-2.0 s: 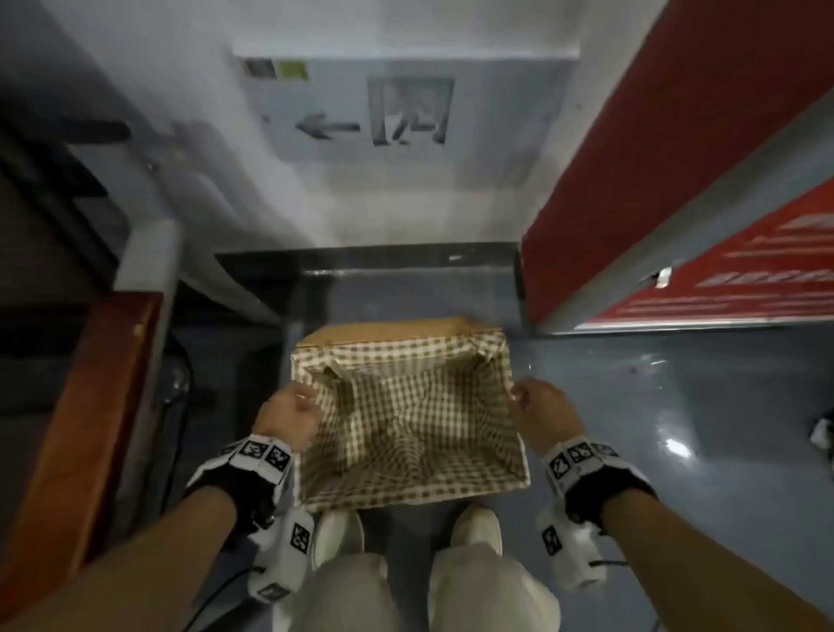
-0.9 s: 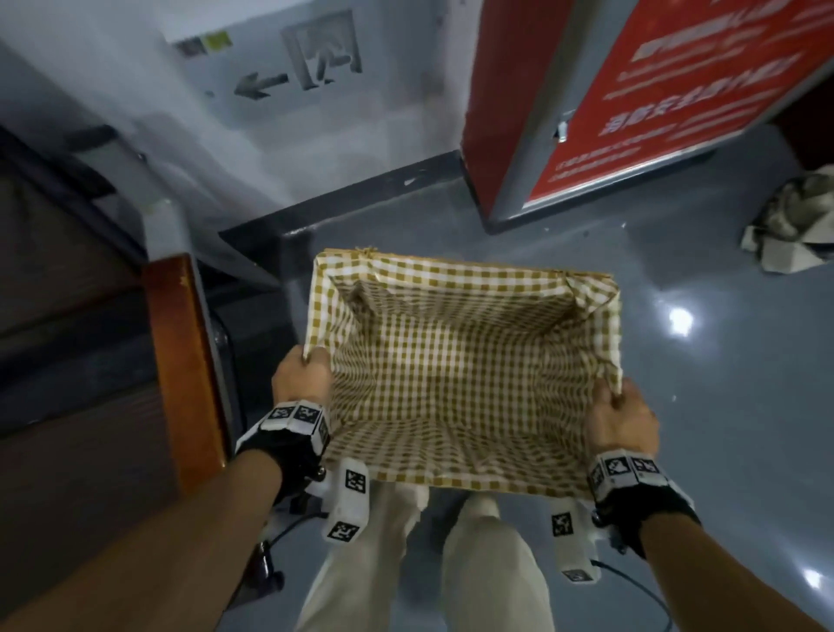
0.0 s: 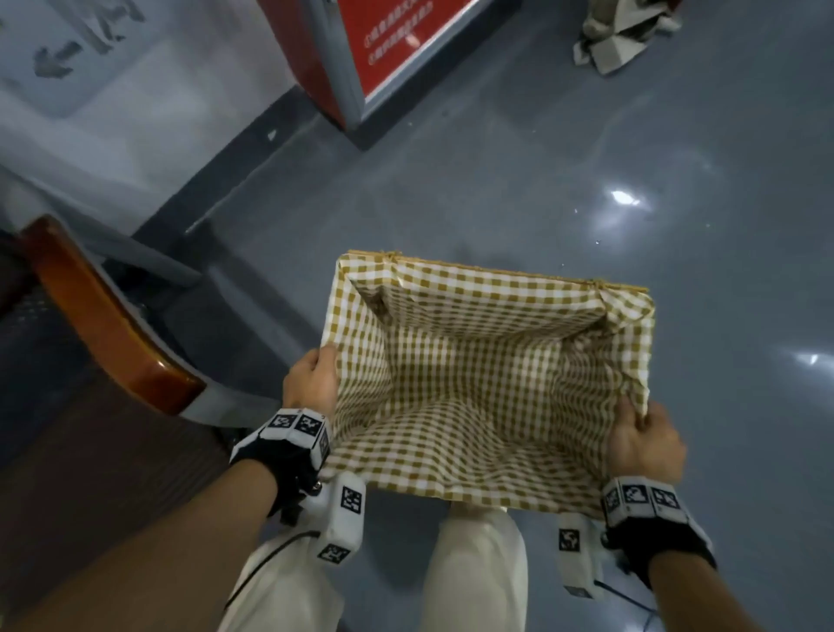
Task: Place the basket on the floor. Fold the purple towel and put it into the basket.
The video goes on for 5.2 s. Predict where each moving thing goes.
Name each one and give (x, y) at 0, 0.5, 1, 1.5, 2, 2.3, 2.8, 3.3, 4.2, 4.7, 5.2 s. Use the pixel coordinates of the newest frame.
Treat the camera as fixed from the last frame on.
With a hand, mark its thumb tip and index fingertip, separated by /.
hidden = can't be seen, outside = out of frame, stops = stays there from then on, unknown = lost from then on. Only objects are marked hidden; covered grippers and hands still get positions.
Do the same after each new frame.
wicker basket with checkered lining: (485, 381) (418, 515) (445, 524) (418, 537) (332, 576) (332, 576) hidden hidden hidden hidden hidden
purple towel: hidden hidden hidden hidden hidden outside outside (4, 593) (68, 449) (91, 413) (59, 430)
left hand: (327, 343)/(345, 359) (319, 414)/(319, 442) (379, 431)/(377, 425) (368, 438)/(367, 448) (307, 495)/(317, 494) outside outside outside outside outside outside
right hand: (630, 399)/(626, 415) (565, 566)/(563, 577) (530, 578)/(521, 587) (511, 580)/(511, 583) (421, 553)/(432, 542) (100, 547)/(107, 534) outside outside outside outside outside

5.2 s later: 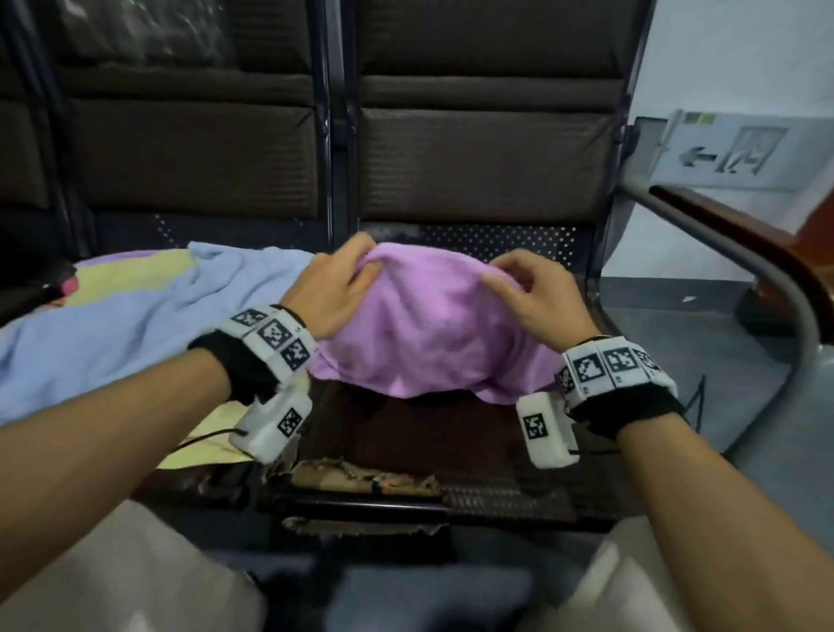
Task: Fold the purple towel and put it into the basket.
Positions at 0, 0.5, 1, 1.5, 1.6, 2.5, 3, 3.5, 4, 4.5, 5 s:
purple towel: (430, 326) (404, 368) (421, 345) (448, 316) (459, 330) (435, 371) (442, 366) (426, 368) (424, 367) (417, 362) (423, 368)
left hand: (378, 262)/(372, 266) (319, 291)/(325, 300) (363, 294)/(378, 295) (351, 292)/(343, 310) (342, 290)/(332, 307) (389, 328)/(383, 329) (390, 296)/(381, 303) (353, 297)/(356, 284) (356, 294)/(372, 294) (353, 300)/(367, 288) (271, 283)/(287, 281)
right hand: (481, 275)/(483, 273) (488, 384)/(487, 378) (400, 295)/(394, 284) (491, 213)/(484, 240) (526, 205)/(512, 236) (426, 297)/(420, 307) (455, 273)/(448, 268) (395, 333)/(388, 329) (374, 300)/(371, 303) (380, 303)/(393, 311) (458, 347)/(472, 352)

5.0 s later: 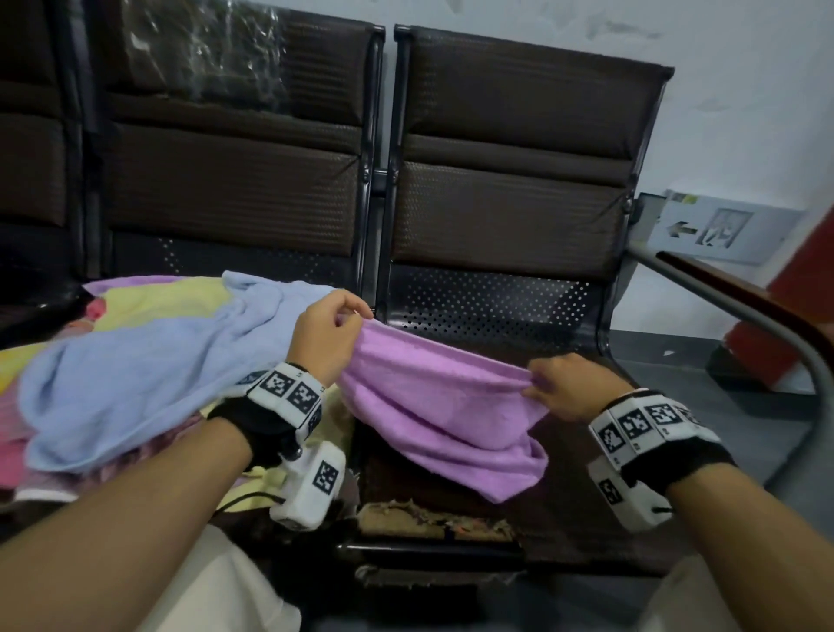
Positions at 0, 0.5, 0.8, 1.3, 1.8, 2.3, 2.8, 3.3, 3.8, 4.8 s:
purple towel: (443, 410) (453, 395) (463, 416) (448, 411) (441, 399) (491, 379) (504, 385) (483, 422) (473, 430) (463, 422)
left hand: (350, 318)/(370, 317) (337, 318)/(352, 301) (357, 324)/(369, 327) (333, 316)/(343, 321) (303, 320)/(313, 313) (328, 266)/(347, 247) (339, 233)/(353, 217) (390, 329)/(398, 326) (418, 325)/(431, 324) (415, 325)/(428, 318)
right hand: (525, 389)/(537, 394) (546, 370)/(570, 363) (572, 428)/(560, 417) (562, 439)/(557, 413) (561, 356)/(569, 355) (657, 289)/(646, 288) (676, 249)/(677, 273) (563, 331)/(554, 322) (490, 375)/(483, 374) (456, 358)/(473, 374)

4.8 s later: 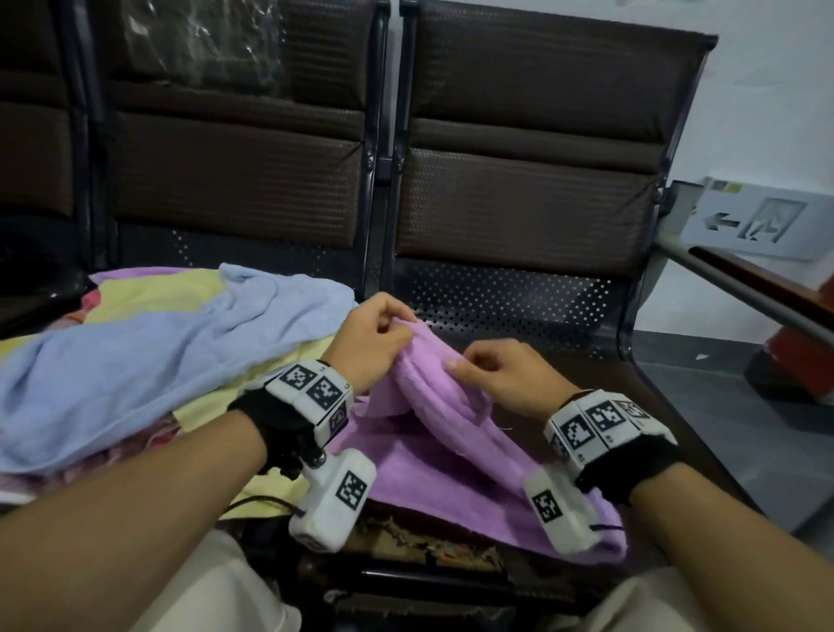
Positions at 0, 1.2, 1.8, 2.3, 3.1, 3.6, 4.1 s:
purple towel: (450, 437) (485, 339) (499, 221) (493, 489) (482, 455) (487, 440) (466, 425)
left hand: (402, 327)/(414, 320) (402, 194)/(405, 199) (441, 105)/(445, 105) (432, 442)/(430, 441) (421, 429)/(439, 394) (448, 474)/(443, 451) (439, 400)/(410, 402)
right hand: (446, 365)/(465, 383) (577, 132)/(587, 144) (611, 123)/(624, 125) (551, 431)/(546, 428) (508, 484)/(518, 472) (534, 452)/(526, 455) (520, 426)/(516, 417)

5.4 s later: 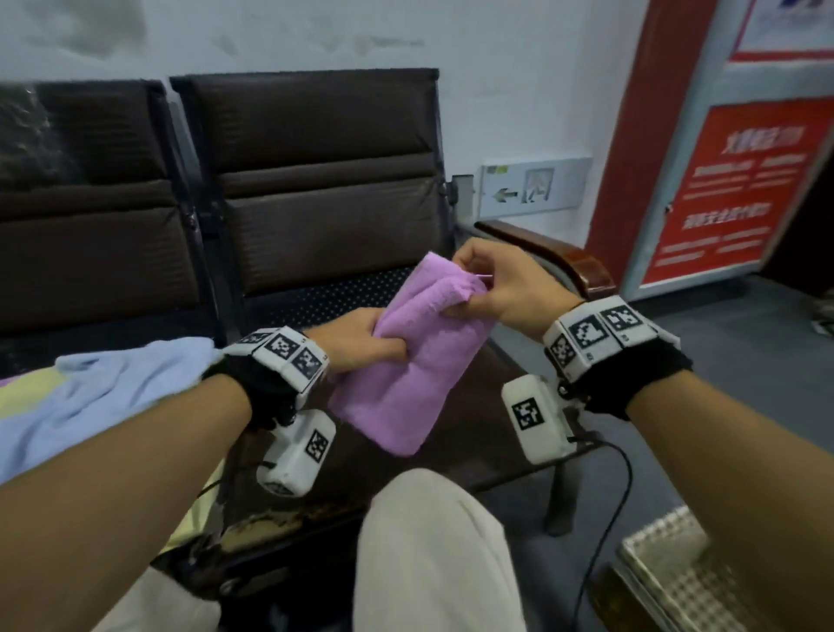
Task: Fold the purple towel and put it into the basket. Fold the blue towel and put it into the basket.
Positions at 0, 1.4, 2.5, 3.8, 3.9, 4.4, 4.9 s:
purple towel: (414, 354) (709, 596) hidden hidden hidden hidden hidden
light blue towel: (111, 391) hidden outside (273, 411) (279, 418) (300, 420) (318, 403)
left hand: (408, 355)/(410, 345) (665, 541)/(677, 534) (93, 452)/(89, 419) (276, 364)/(278, 376) (275, 372)/(273, 385) (287, 382)/(287, 392) (304, 374)/(322, 369)
right hand: (444, 315)/(451, 285) (739, 556)/(737, 560) (175, 416)/(173, 402) (337, 333)/(342, 333) (342, 373)/(348, 361) (412, 404)/(413, 397) (376, 342)/(369, 345)

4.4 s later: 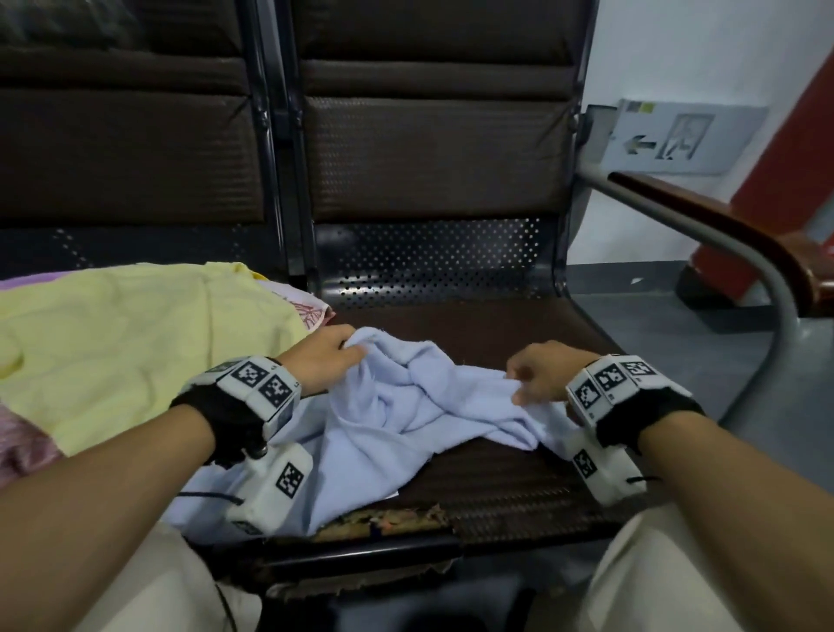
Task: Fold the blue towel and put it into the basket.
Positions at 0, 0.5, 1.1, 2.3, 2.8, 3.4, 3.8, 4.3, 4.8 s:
light blue towel: (397, 417) (423, 402) (435, 367) (446, 384) (439, 393) (447, 388) (442, 392) (402, 379) (376, 380)
left hand: (364, 343)/(361, 354) (391, 340)/(414, 338) (368, 337)/(369, 337) (415, 338)/(409, 342) (405, 305)/(415, 290) (432, 299)/(447, 305) (432, 320)/(458, 312) (289, 290)/(314, 299) (238, 313)/(259, 304)
right hand: (512, 398)/(512, 389) (488, 314)/(475, 315) (490, 279)/(499, 298) (495, 311)/(497, 304) (458, 337)/(471, 326) (444, 303)/(449, 304) (454, 317)/(472, 333) (498, 370)/(505, 340) (490, 339)/(488, 330)

